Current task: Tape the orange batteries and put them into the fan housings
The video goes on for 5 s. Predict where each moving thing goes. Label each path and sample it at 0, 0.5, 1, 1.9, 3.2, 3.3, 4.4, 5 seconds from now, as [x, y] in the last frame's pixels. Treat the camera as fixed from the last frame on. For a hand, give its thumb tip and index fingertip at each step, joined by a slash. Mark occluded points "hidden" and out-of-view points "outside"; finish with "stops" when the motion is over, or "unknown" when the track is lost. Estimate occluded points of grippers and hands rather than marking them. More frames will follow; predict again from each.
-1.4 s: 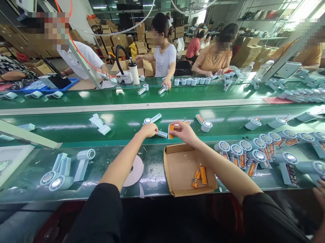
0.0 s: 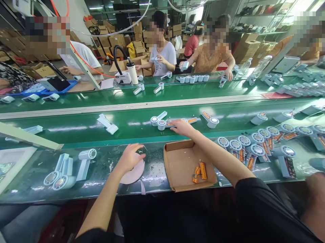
white foam tape roll: [132, 168] [132, 169] [123, 172] [152, 173] [141, 167] [134, 166] [140, 164] [140, 164]
orange battery: [182, 126] [205, 122] stops
orange battery: [196, 173] [196, 173] [196, 173] [176, 170] [216, 131] [230, 129] [190, 117] [185, 123]
light blue fan housing: [177, 127] [200, 123] stops
light blue fan housing: [158, 118] [158, 118] [158, 118] [158, 118] [158, 118] [158, 118] [170, 124] [171, 124]
left hand: [144, 154]/[144, 147] [131, 182]/[135, 170] [136, 179]/[129, 168] [152, 187]/[152, 171] [143, 183]/[144, 169] [138, 181]/[138, 166] [164, 127]/[164, 127] [171, 122]/[169, 121]

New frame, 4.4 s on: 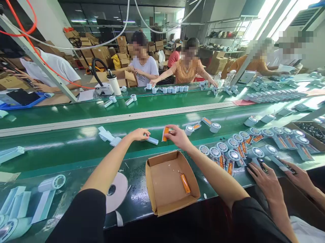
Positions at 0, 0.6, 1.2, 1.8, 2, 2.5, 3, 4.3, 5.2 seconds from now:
white foam tape roll: [114, 191] [114, 191] [114, 191] [114, 191] [118, 193] [118, 195] [108, 189] [104, 190] [104, 190]
orange battery: [166, 134] [172, 138] [178, 142] stops
orange battery: [185, 183] [185, 183] [184, 183] [169, 177] [155, 184] [144, 195] [189, 153] [166, 154] [161, 145]
light blue fan housing: [149, 139] [151, 139] [172, 139] stops
light blue fan housing: [114, 140] [114, 140] [114, 140] [114, 140] [114, 140] [114, 140] [114, 140] [157, 138] [159, 144]
left hand: [149, 139]/[148, 139] [155, 134]/[153, 133] [107, 216]/[114, 195] [118, 205]/[119, 190] [119, 205]/[124, 192] [121, 204]/[128, 191] [119, 187]/[116, 173] [150, 145]/[155, 140] [159, 140]/[158, 137]
right hand: [163, 134]/[163, 128] [153, 146]/[152, 141] [184, 176]/[184, 174] [171, 179]/[169, 178] [151, 191]/[156, 177] [142, 201]/[142, 185] [190, 149]/[193, 143] [167, 158]/[168, 151] [162, 146]/[159, 143]

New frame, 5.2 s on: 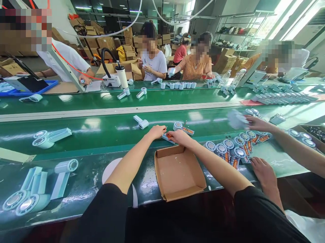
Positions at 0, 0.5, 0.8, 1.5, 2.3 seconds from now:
light blue fan housing: [167, 137] [164, 133] [168, 128] [171, 136] [171, 136]
light blue fan housing: [141, 122] [141, 122] [145, 123] [144, 149] [94, 186]
left hand: [166, 134]/[164, 131] [161, 125]/[158, 123] [152, 125]/[149, 124] [145, 151]/[148, 140] [83, 192]/[77, 188]
right hand: [169, 139]/[166, 136] [170, 135]/[169, 135] [170, 132]/[172, 132] [147, 157]/[143, 148] [162, 181]/[160, 179]

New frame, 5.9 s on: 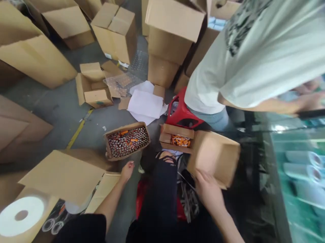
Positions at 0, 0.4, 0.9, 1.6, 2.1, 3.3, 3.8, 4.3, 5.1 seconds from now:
shallow cardboard tray: [214, 159] [170, 132] [170, 129] stops
bunch of orange batteries: hidden hidden hidden hidden [120, 140] [127, 133] [160, 126] [168, 129] [163, 129]
right hand: [195, 178]/[190, 173] [156, 138]/[156, 136] [130, 134]/[129, 135] [122, 134]/[124, 135] unknown

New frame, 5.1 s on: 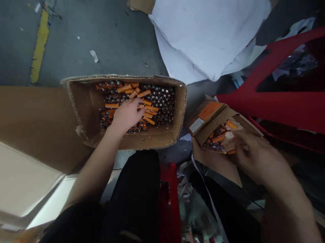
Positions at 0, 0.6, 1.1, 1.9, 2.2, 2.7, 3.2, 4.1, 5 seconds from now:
small bunch of orange batteries: hidden hidden hidden [145, 117] [143, 118] [133, 130] [134, 129] [131, 129] [130, 127]
left hand: [145, 109]/[144, 104] [153, 113]/[156, 106] [148, 111]/[148, 105] [146, 116]/[151, 114] [142, 122]/[146, 118] [137, 134]/[137, 129] [138, 135]/[138, 126] [136, 133]/[136, 126] [135, 131]/[134, 126]
right hand: [231, 142]/[223, 133] [146, 101]/[141, 100] [132, 95]/[119, 92] [131, 98]/[123, 97] [130, 97]/[123, 96] [127, 106]/[118, 96] [123, 106]/[111, 94] [133, 111]/[128, 109] [144, 119]/[137, 111]

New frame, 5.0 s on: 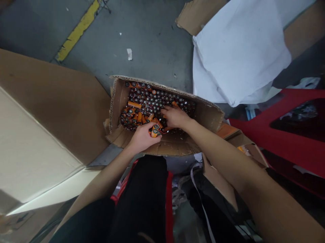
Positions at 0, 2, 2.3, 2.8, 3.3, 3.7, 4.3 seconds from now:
small bunch of orange batteries: [155, 131] [213, 157] [266, 177] hidden hidden hidden hidden
left hand: [160, 136]/[159, 131] [216, 167]/[217, 156] [262, 187]/[277, 186] [149, 111]/[144, 104] [148, 121]/[138, 106] [144, 135]/[141, 111] [140, 130]/[142, 107]
right hand: [165, 125]/[160, 115] [269, 186]/[266, 176] [268, 188]/[264, 179] [178, 138]/[170, 133] [152, 137]/[150, 121] [155, 123]/[154, 113] [162, 138]/[152, 119]

